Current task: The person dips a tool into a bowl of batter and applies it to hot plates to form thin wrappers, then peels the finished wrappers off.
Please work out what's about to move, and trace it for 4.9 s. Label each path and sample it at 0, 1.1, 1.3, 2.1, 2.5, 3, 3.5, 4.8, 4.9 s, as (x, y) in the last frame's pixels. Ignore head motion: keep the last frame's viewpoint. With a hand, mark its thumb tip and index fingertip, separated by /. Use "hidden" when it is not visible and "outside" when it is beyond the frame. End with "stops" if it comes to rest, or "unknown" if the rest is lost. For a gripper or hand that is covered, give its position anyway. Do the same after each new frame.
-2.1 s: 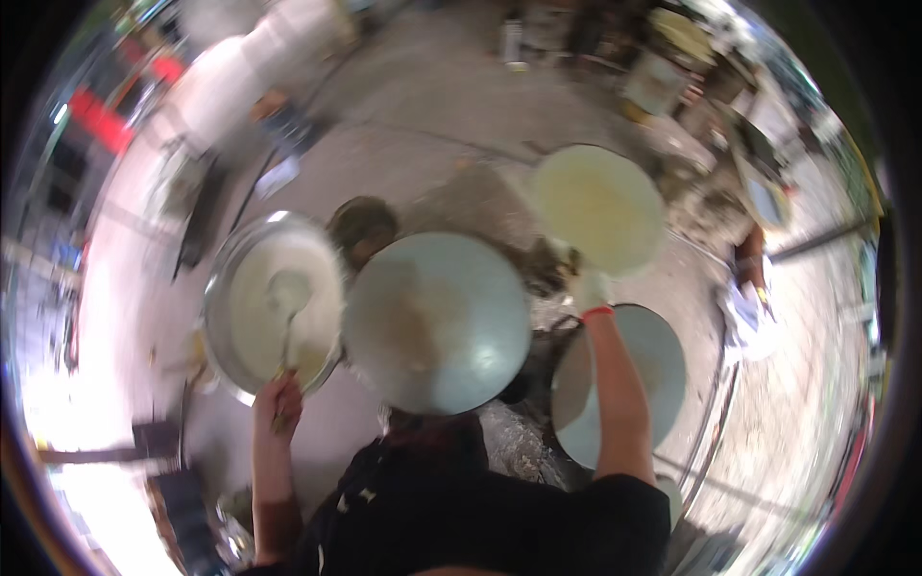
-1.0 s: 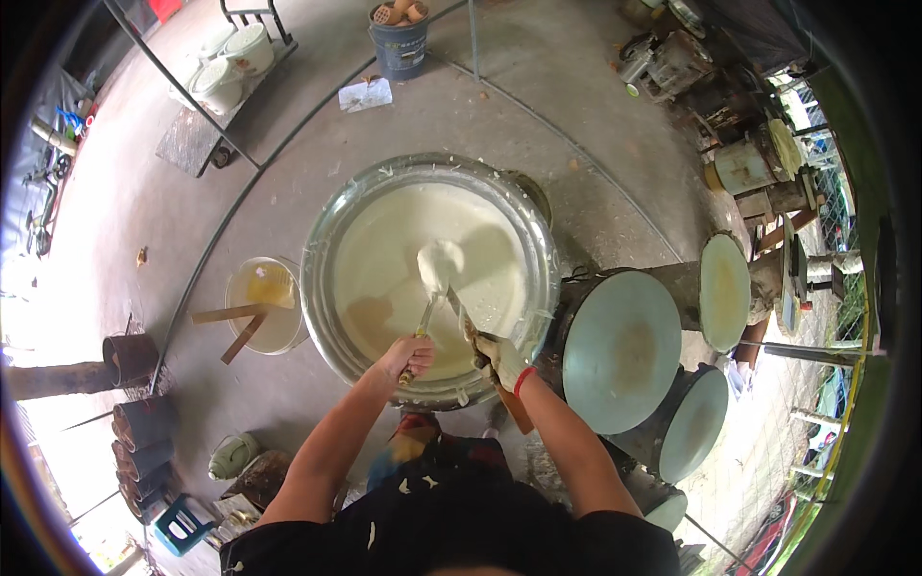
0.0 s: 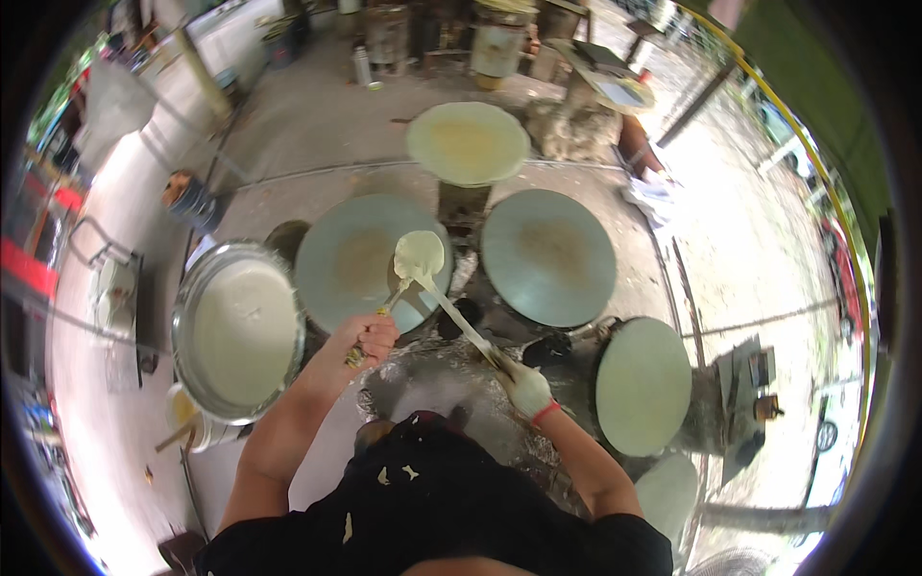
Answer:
long-handled metal ladle: (402, 287) (564, 230) (554, 216) (523, 218) (504, 220) (479, 212) (474, 226) (457, 276) (451, 269)
long wooden batter spreader: (481, 346) (578, 320) (575, 304) (570, 280) (556, 264) (591, 283) (556, 270) (547, 355) (529, 344)
left hand: (389, 317)/(371, 325) (526, 248)/(528, 240) (517, 237)/(519, 227) (460, 231)/(485, 215) (443, 244)/(464, 227) (460, 259)/(458, 260) (468, 285)/(462, 281) (420, 340)/(418, 328) (414, 334)/(414, 324)
right hand: (499, 374)/(498, 351) (572, 326)/(575, 325) (573, 308)/(573, 306) (567, 286)/(569, 286) (561, 276)/(555, 277) (596, 282)/(596, 279) (573, 281)/(567, 284) (542, 359)/(537, 356) (525, 353)/(520, 351)

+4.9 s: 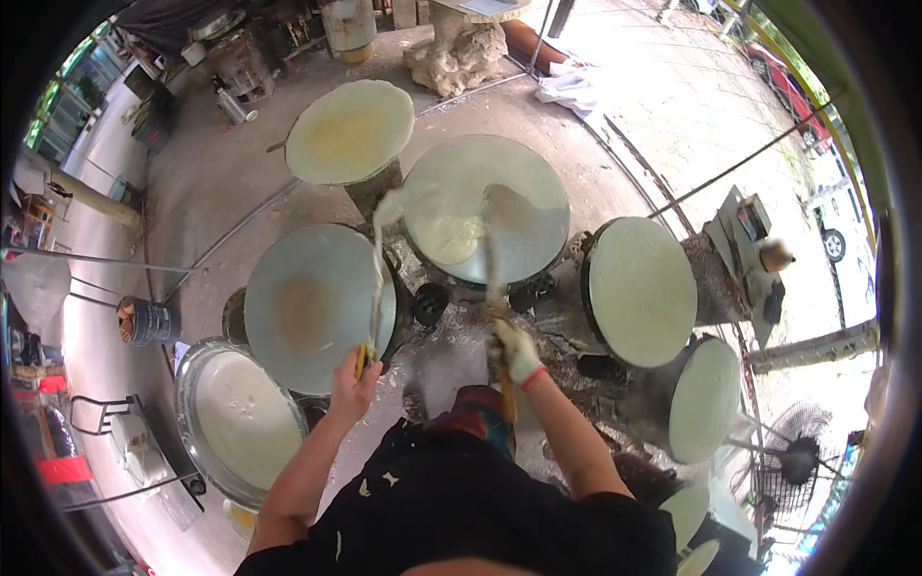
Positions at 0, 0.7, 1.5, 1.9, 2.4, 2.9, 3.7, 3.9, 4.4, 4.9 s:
long-handled metal ladle: (377, 281) (257, 332) (397, 320) (434, 311) (412, 309) (423, 308) (458, 284) (465, 266) (471, 261) (339, 292)
long wooden batter spreader: (497, 307) (454, 307) (526, 302) (530, 314) (554, 273) (537, 249) (531, 251) (551, 289) (536, 285) (471, 295)
left hand: (375, 366)/(371, 354) (276, 399)/(280, 387) (411, 400)/(411, 384) (446, 393)/(446, 377) (415, 378)/(416, 366) (421, 363)/(422, 355) (465, 326)/(461, 333) (479, 311)/(473, 316) (465, 316)/(465, 322) (377, 358)/(372, 351)
right hand: (497, 318)/(491, 317) (443, 306)/(440, 305) (529, 316)/(529, 315) (541, 331)/(541, 327) (543, 282)/(545, 271) (542, 262)/(539, 255) (543, 257)/(536, 257) (542, 299)/(536, 298) (535, 290)/(531, 280) (483, 312)/(477, 299)

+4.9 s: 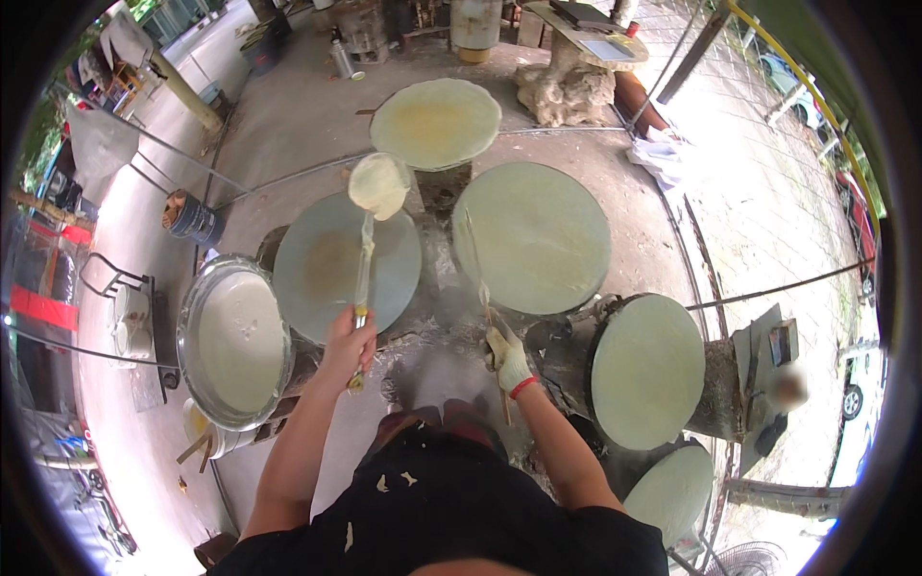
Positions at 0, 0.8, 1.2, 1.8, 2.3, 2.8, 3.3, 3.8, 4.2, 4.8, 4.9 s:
long-handled metal ladle: (366, 256) (326, 235) (300, 241) (252, 238) (235, 294) (252, 312) (299, 360) (302, 375) (287, 381) (186, 404) (181, 407)
long wooden batter spreader: (487, 310) (383, 293) (368, 281) (361, 266) (374, 272) (373, 252) (347, 284) (371, 284) (389, 333) (309, 360) (324, 359)
left hand: (375, 326)/(375, 319) (307, 280)/(307, 264) (276, 289)/(281, 264) (250, 297)/(249, 285) (250, 331)/(252, 326) (271, 359)/(271, 359) (308, 417)/(302, 405) (315, 425)/(308, 415) (287, 429)/(280, 414) (203, 443)/(206, 434) (200, 445)/(204, 436)
right hand: (491, 329)/(491, 315) (380, 300)/(386, 296) (373, 289)/(378, 285) (369, 283)/(373, 283) (372, 268)/(374, 266) (370, 265)/(375, 268) (368, 278)/(368, 282) (375, 281)/(380, 284) (393, 346)/(392, 356) (307, 373)/(314, 371) (319, 370)/(325, 367)

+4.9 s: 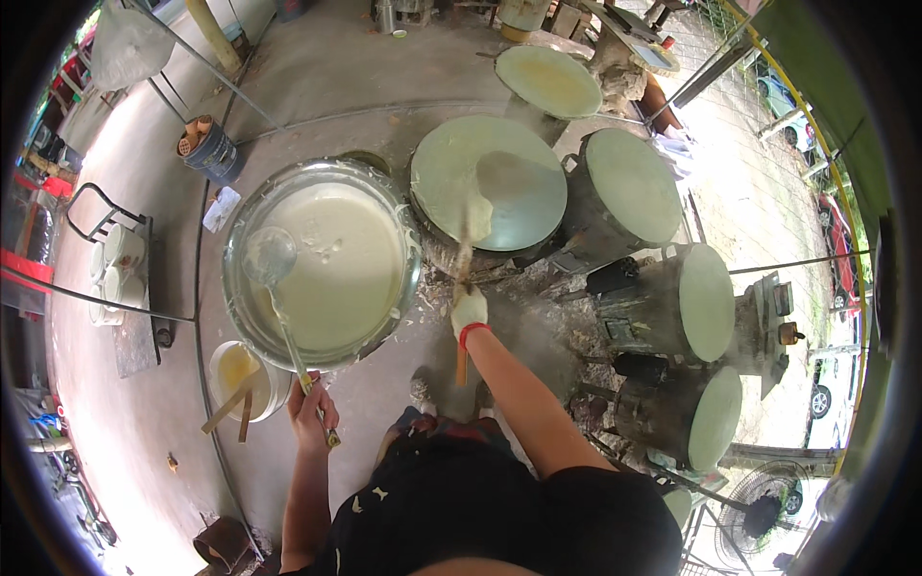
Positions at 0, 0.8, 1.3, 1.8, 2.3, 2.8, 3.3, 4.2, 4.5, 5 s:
long-handled metal ladle: (285, 328) (412, 305) (487, 276) (475, 269) (435, 270) (431, 264) (459, 255) (478, 246) (498, 235) (497, 270)
long wooden batter spreader: (464, 274) (529, 268) (556, 253) (562, 236) (546, 235) (551, 260) (548, 206) (554, 253) (528, 255) (567, 251)
left hand: (316, 384)/(320, 370) (433, 363)/(435, 353) (510, 337)/(507, 328) (493, 322)/(490, 313) (449, 320)/(448, 312) (441, 315)/(441, 307) (470, 307)/(470, 300) (497, 282)/(494, 289) (513, 275)/(512, 279) (512, 305)/(512, 317)
right hand: (461, 284)/(458, 285) (519, 290)/(518, 294) (565, 261)/(564, 265) (569, 250)/(569, 250) (546, 236)/(545, 227) (544, 271)/(543, 264) (551, 213)/(546, 209) (556, 258)/(549, 257) (541, 268)/(533, 263) (567, 249)/(566, 253)

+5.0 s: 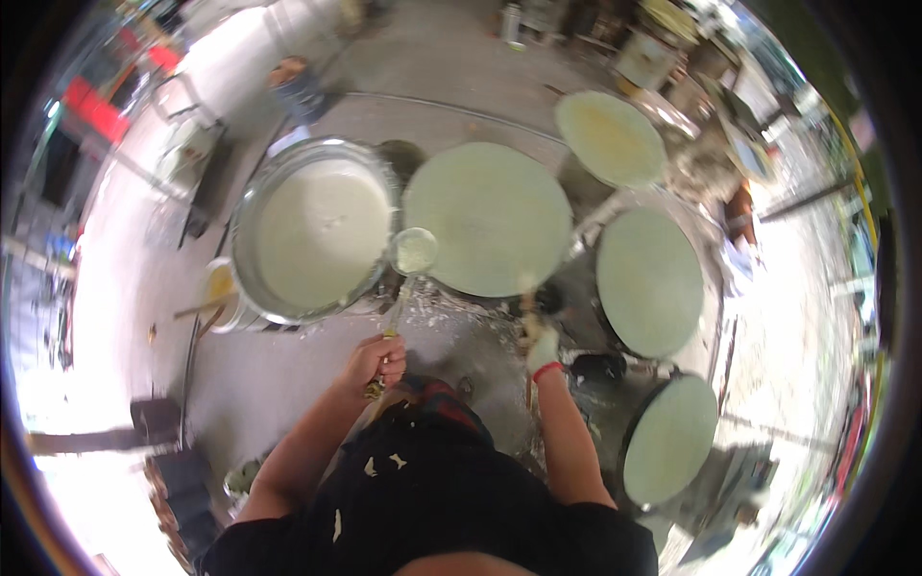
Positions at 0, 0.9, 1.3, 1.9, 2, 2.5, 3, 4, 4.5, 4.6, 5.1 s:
long-handled metal ladle: (401, 300) (287, 228) (291, 222) (282, 213) (287, 210) (340, 211) (367, 224) (366, 213) (372, 211) (363, 205) (334, 212)
long wooden batter spreader: (529, 317) (295, 191) (300, 183) (297, 175) (303, 173) (369, 176) (414, 185) (408, 173) (410, 165) (400, 156) (363, 166)
yellow plastic scraper: (220, 284) (220, 284) (228, 299) (229, 304) (205, 285) (271, 212) (378, 296) (346, 334) (368, 178) (311, 138) (270, 285)
left hand: (399, 338)/(393, 349) (235, 282)/(236, 275) (245, 293)/(247, 290) (221, 310)/(218, 306) (206, 297)/(202, 294) (270, 220)/(270, 219) (372, 307)/(371, 306) (333, 319)/(335, 321) (356, 179)/(362, 177) (302, 140)/(312, 138) (269, 276)/(266, 273)
right hand: (529, 315)/(527, 318) (287, 230)/(286, 224) (291, 224)/(292, 220) (281, 216)/(282, 210) (285, 213)/(286, 207) (338, 215)/(340, 210) (360, 235)/(368, 225) (361, 225)/(367, 215) (367, 219)/(369, 216) (362, 212)/(362, 207) (329, 218)/(332, 212)

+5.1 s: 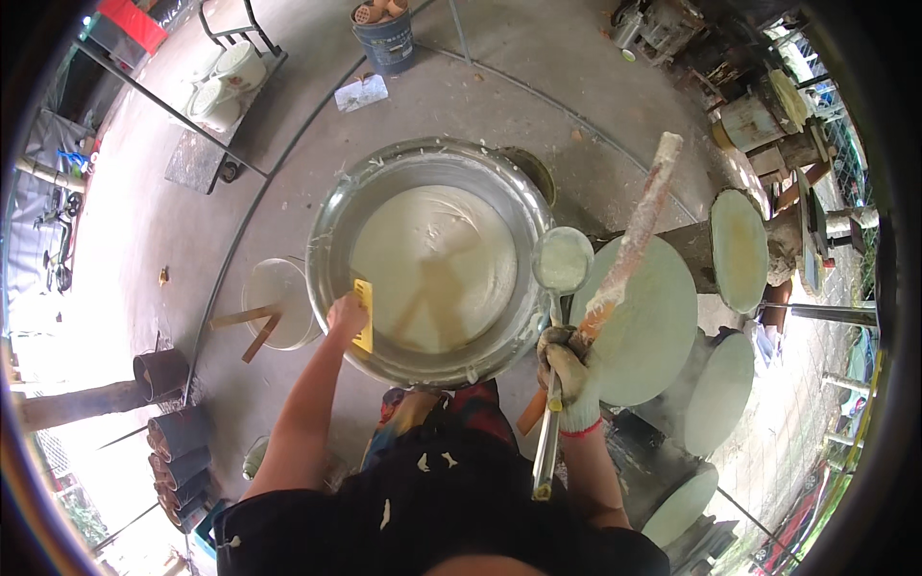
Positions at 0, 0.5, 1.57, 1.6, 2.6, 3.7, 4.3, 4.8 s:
long-handled metal ladle: (555, 338) (492, 413) outside outside outside outside outside outside
long wooden batter spreader: (608, 294) (554, 376) outside outside outside outside outside outside
yellow plastic scraper: (362, 314) (291, 305) hidden hidden hidden hidden hidden hidden
left hand: (362, 306)/(354, 296) (284, 298)/(268, 276) outside outside outside outside outside outside
right hand: (549, 346)/(550, 335) (485, 405)/(490, 393) outside outside outside outside outside outside

